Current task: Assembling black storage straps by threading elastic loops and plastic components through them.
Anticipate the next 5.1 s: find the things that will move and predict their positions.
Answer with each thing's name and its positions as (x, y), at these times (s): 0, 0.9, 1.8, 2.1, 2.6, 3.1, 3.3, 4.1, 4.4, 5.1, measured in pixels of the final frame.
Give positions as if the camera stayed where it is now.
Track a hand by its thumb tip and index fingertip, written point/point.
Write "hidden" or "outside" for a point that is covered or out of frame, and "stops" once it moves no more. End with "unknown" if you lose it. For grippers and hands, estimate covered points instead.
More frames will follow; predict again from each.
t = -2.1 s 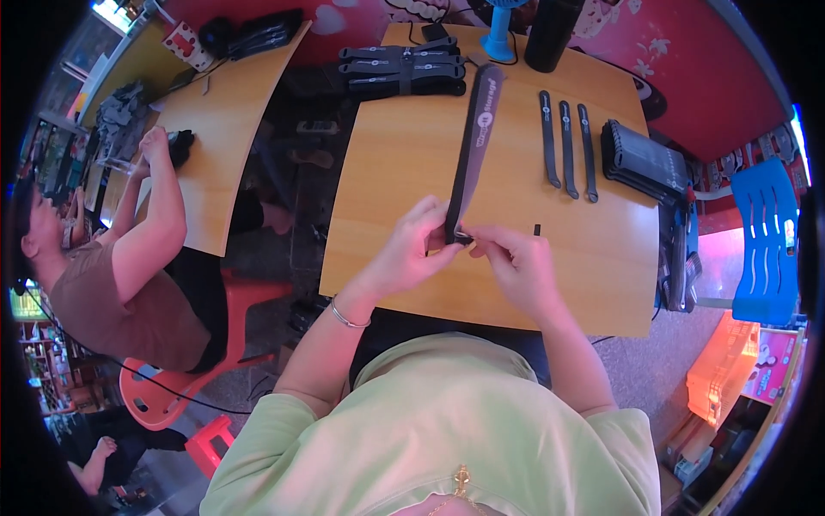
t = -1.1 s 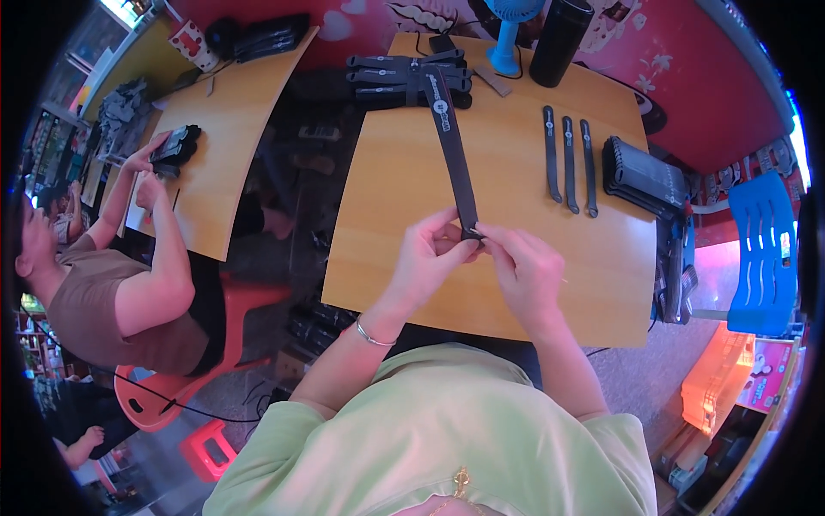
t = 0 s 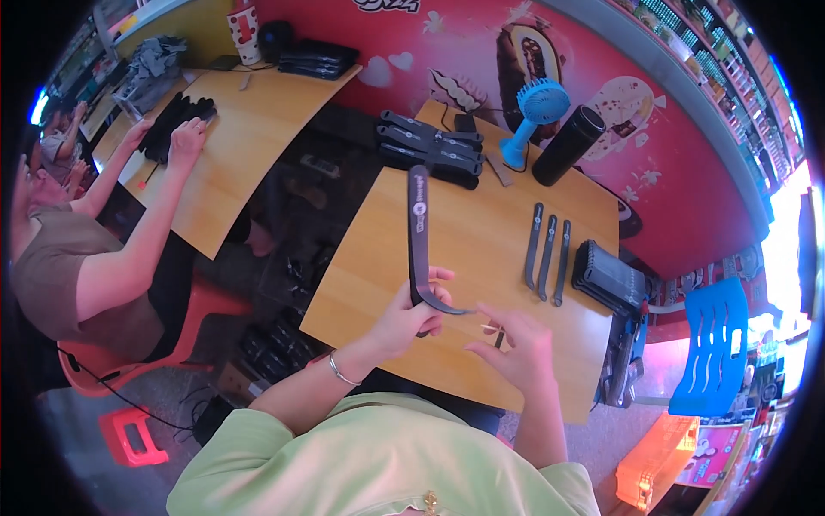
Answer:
stack of black straps: (419, 252) (446, 299) (392, 280) (400, 280) (404, 279) (402, 274) (400, 271) (396, 281) (410, 287) (406, 264)
thin wooden toothpick: (490, 328) hidden hidden (555, 208) (515, 248) (516, 223) (514, 225) (507, 297) (496, 335) (515, 216)
black strap with white logo: hidden (511, 261) (579, 186) (540, 195) (518, 217) (515, 221) (513, 225) (520, 229) (520, 229) (515, 224)
left hand: (448, 298)/(454, 275) (414, 310)/(436, 323) (366, 298)/(392, 312) (373, 297)/(400, 312) (379, 296)/(406, 311) (380, 294)/(406, 304) (379, 291)/(406, 299) (397, 308)/(421, 291) (411, 325)/(435, 309) (408, 306)/(429, 291)
right hand: (473, 340)/(486, 304) (549, 234)/(549, 233) (602, 191)/(608, 188) (558, 209)/(564, 210) (515, 248)/(519, 242) (520, 233)/(520, 215) (517, 239)/(518, 218) (517, 303)/(510, 296) (502, 340)/(499, 327) (519, 229)/(520, 211)

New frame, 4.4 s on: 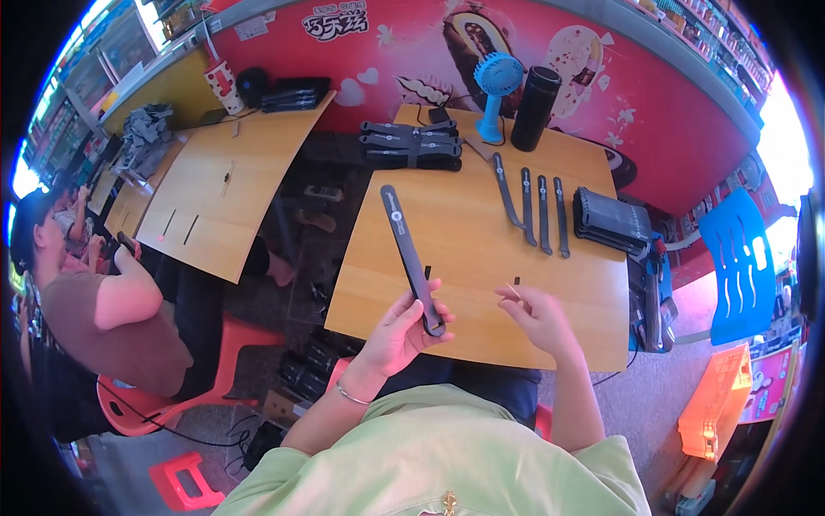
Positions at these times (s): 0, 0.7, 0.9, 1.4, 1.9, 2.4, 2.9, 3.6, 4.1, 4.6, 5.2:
stack of black straps: (411, 261) (405, 244) (407, 237) (400, 219) (385, 225) (378, 233) (389, 295) (363, 253) (408, 313) (390, 213) (435, 200)
thin wooden toothpick: (507, 294) (504, 188) (505, 191) (489, 223) (462, 274) (461, 270) (454, 269) (450, 271) (453, 263) stops
left hand: (419, 295)/(439, 278) (414, 281)/(432, 264) (418, 276)/(432, 256) (431, 261)/(435, 234) (441, 258)/(437, 234) (445, 260)/(436, 234) (445, 262)/(437, 240) (438, 263)/(428, 243) (444, 263)/(437, 246) (437, 250)/(438, 229) (452, 267)/(450, 239)
right hand: (512, 297)/(508, 286) (511, 198)/(508, 182) (510, 203)/(510, 185) (498, 230)/(487, 212) (477, 281)/(473, 270) (472, 280)/(470, 263) (461, 274)/(458, 253) (461, 276)/(457, 255) (462, 266)/(458, 244) (458, 262)/(459, 248) (465, 262)/(462, 254)

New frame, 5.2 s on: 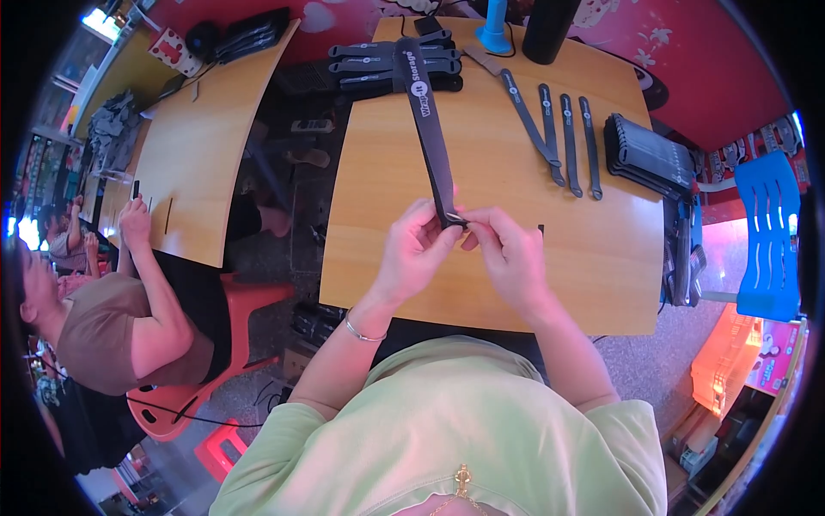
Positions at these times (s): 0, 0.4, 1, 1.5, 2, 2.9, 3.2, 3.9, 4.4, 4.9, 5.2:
stack of black straps: (431, 139) (420, 158) (410, 173) (487, 199) (391, 235) (377, 195) (380, 203) (398, 179) (412, 161) (554, 106) (567, 117)
thin wooden toothpick: (459, 217) (462, 221) hidden hidden hidden hidden hidden hidden hidden (610, 150) (608, 152)
black strap with white logo: hidden hidden hidden (492, 230) (666, 118) (483, 85) (481, 100) stops
left hand: (460, 227)/(456, 187) (456, 235)/(462, 228) (444, 230)/(450, 202) (466, 243)/(473, 247) (366, 273)/(373, 279) (366, 240)/(377, 245) (370, 244)/(380, 250) unknown
right hand: (477, 222)/(472, 211) (487, 226)/(481, 214) (500, 270)/(489, 237) (499, 231)/(498, 216) (712, 115)/(714, 106) (513, 104)/(504, 93) (503, 132)/(496, 122) (535, 127)/(538, 104) (550, 131)/(552, 112) (551, 138)/(554, 123) (551, 138)/(555, 131)

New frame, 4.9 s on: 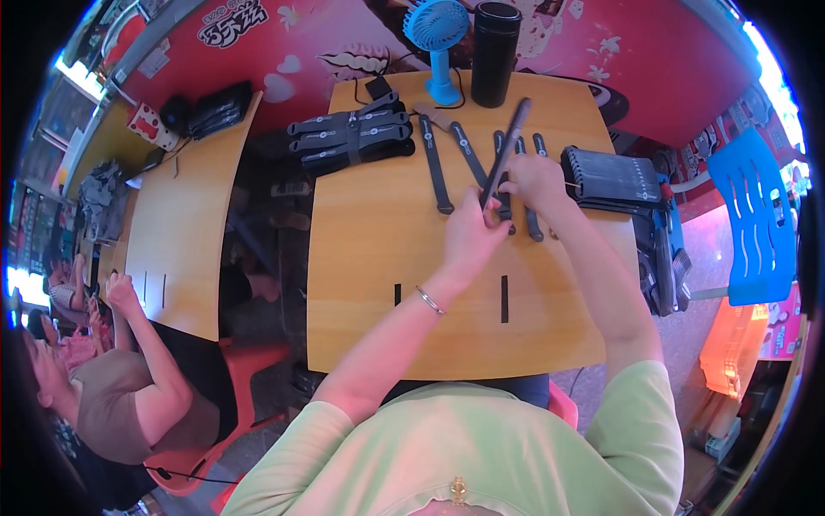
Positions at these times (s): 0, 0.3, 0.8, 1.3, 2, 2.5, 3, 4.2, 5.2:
stack of black straps: (503, 157) (519, 163) (522, 164) (451, 174) (376, 261) (352, 280) (346, 287) (344, 286) (369, 296)
thin wooden toothpick: (569, 184) (568, 186) (568, 188) (503, 159) (451, 320) (452, 315) (452, 316) (449, 299) (446, 283)
left hand: (512, 218)/(492, 201) (510, 215)/(497, 197) (496, 208)/(489, 193) (473, 221)/(470, 221) (391, 287)/(412, 263) (417, 305)/(409, 273) (423, 308)/(411, 280) (422, 303)/(422, 275) (433, 280)/(424, 253)
right hand: (508, 185)/(510, 169) (509, 184)/(512, 176) (509, 176)/(507, 174) (511, 177)/(510, 159) (465, 326)/(463, 313) (470, 319)/(467, 312) (468, 322)/(466, 315) (465, 302)/(453, 285) (454, 287)/(458, 278)

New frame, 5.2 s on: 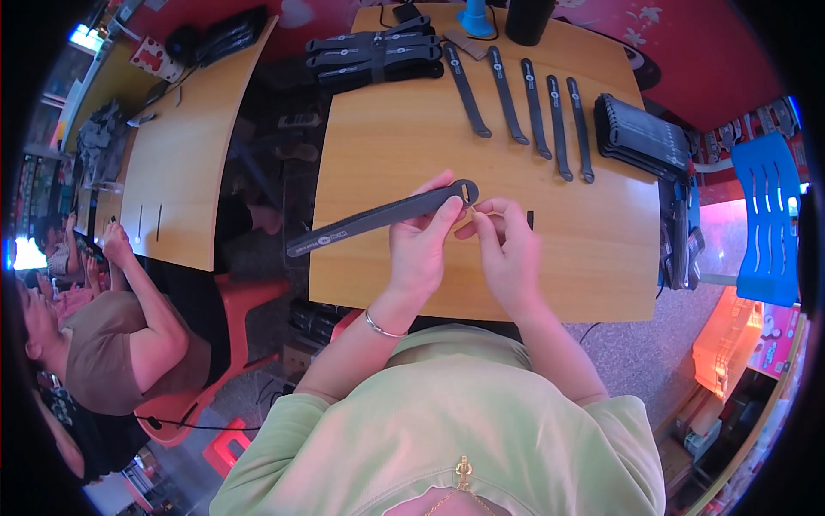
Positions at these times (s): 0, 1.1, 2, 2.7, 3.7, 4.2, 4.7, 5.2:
stack of black straps: (384, 215) (439, 129) (419, 155) (444, 168) (432, 209) (424, 206) (416, 228) (244, 211)
thin wooden toothpick: (472, 208) hidden hidden hidden hidden hidden (570, 146) (437, 165)
black strap with white logo: hidden hidden hidden hidden hidden (426, 224) (528, 106) (389, 93)
left hand: (459, 201)/(450, 173) (482, 205)/(471, 180) (456, 241)/(456, 246) (461, 250)/(464, 260) (436, 226)/(454, 210) (426, 225)/(444, 213) (393, 265)/(406, 273) (242, 237)/(279, 235)
right hand: (480, 213)/(485, 203) (493, 212)/(484, 204) (503, 217)/(487, 203) (471, 252)/(470, 233) (452, 292)/(448, 236) (446, 224)/(433, 209) (582, 53)/(568, 50) (420, 95)/(408, 79)

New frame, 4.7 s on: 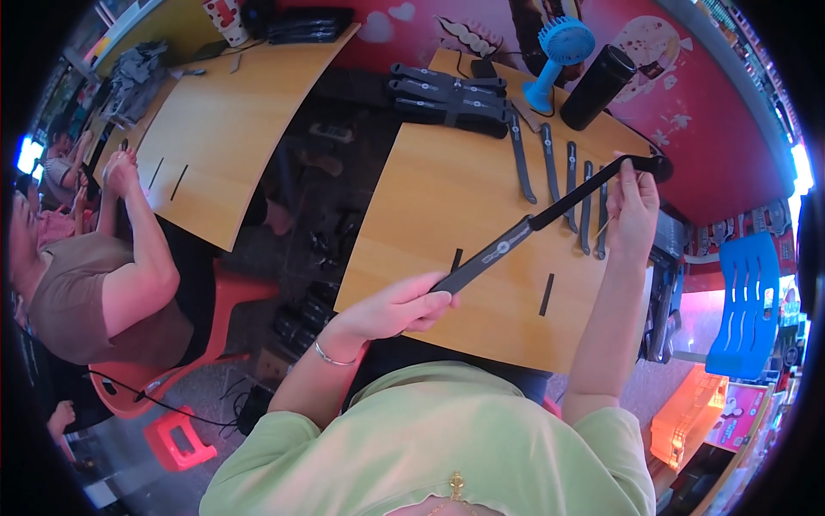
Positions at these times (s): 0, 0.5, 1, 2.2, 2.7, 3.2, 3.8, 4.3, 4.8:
stack of black straps: (477, 264) (327, 202) (341, 196) (469, 218) (452, 208) (444, 217) (431, 300) (450, 324) (452, 320)
thin wooden toothpick: (605, 226) (493, 215) (397, 210) (542, 299) (527, 288) (523, 287) (510, 279) (502, 267) (503, 262)
black strap with white logo: (586, 188) (494, 145) (402, 183) (421, 186) stops
left hand: (450, 292)/(457, 301) (313, 227)/(361, 237) (333, 211)/(373, 198) (511, 275)/(513, 236) (510, 269)/(505, 225) (513, 274)/(505, 229) (508, 278)/(506, 253) (502, 272)/(504, 256) (502, 268)/(502, 255)
right hand: (633, 156)/(623, 150) (509, 154)/(506, 138) (417, 211)/(406, 197) (526, 297)/(536, 270) (535, 294)/(542, 290) (529, 295)/(538, 293) (522, 284)/(519, 283) (512, 272)/(505, 276) (510, 267)/(505, 270)

